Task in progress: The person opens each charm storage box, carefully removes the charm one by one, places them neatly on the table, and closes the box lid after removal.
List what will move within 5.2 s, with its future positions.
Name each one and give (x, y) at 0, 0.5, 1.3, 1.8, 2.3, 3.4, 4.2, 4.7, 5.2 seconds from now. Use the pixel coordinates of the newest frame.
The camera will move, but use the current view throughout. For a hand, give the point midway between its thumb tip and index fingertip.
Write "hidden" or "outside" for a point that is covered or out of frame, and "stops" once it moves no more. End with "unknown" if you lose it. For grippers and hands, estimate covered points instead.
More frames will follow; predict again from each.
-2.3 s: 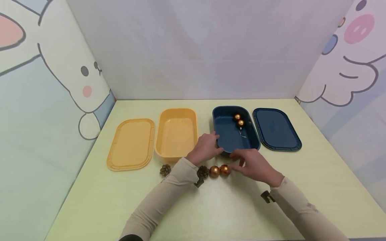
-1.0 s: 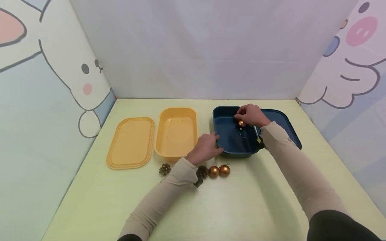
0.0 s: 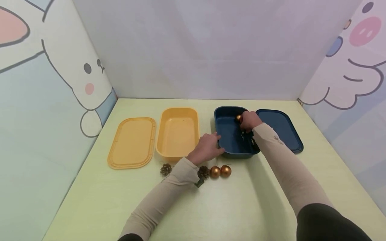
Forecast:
shiny copper ball ornament: hidden hidden (240, 126) (243, 130) (243, 136) (242, 165) (238, 169) stops
right hand: (244, 127) (240, 128) (241, 126) (244, 131) (245, 139) (243, 169) (238, 173) stops

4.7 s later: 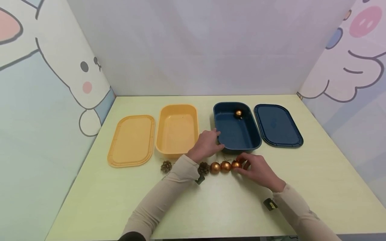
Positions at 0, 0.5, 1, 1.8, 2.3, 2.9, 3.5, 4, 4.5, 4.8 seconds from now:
right hand: (237, 169) (238, 167) (241, 160) (238, 123) (237, 112) (239, 110) (237, 117) (235, 113) (238, 114) (240, 118)

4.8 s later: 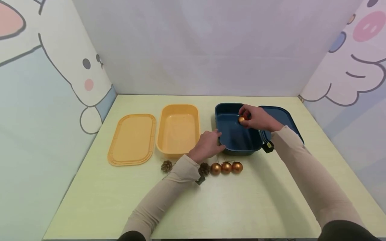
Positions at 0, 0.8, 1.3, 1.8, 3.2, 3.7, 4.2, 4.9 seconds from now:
shiny copper ball ornament: (242, 120) (248, 132) (250, 148) (253, 158) (249, 166) stops
right hand: (242, 119) (250, 133) (251, 150) (253, 163) (250, 170) stops

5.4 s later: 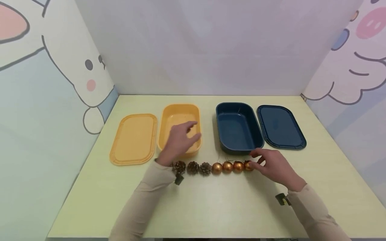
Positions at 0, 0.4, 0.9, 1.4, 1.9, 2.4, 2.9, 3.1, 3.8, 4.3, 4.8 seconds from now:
yellow plastic lid: (134, 139) (134, 139) (134, 139) (136, 139) (130, 136) (110, 124) (115, 112) (121, 107) (156, 111) (171, 116) (176, 122)
left hand: (198, 128) (127, 135) (112, 151) (114, 153) (103, 141) (75, 123) (79, 117) (92, 115) (129, 106) (146, 105) (154, 113)
right hand: (251, 162) (210, 160) (138, 168) (131, 162) (124, 153) (125, 129) (134, 113) (142, 107) (179, 96) (190, 102) (193, 107)

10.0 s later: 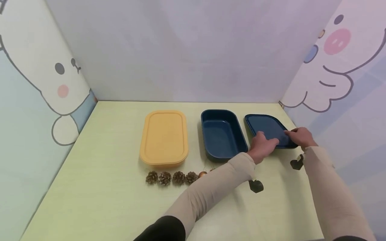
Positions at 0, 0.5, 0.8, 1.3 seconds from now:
dark blue plastic lid: hidden (271, 126) (281, 120) (284, 118)

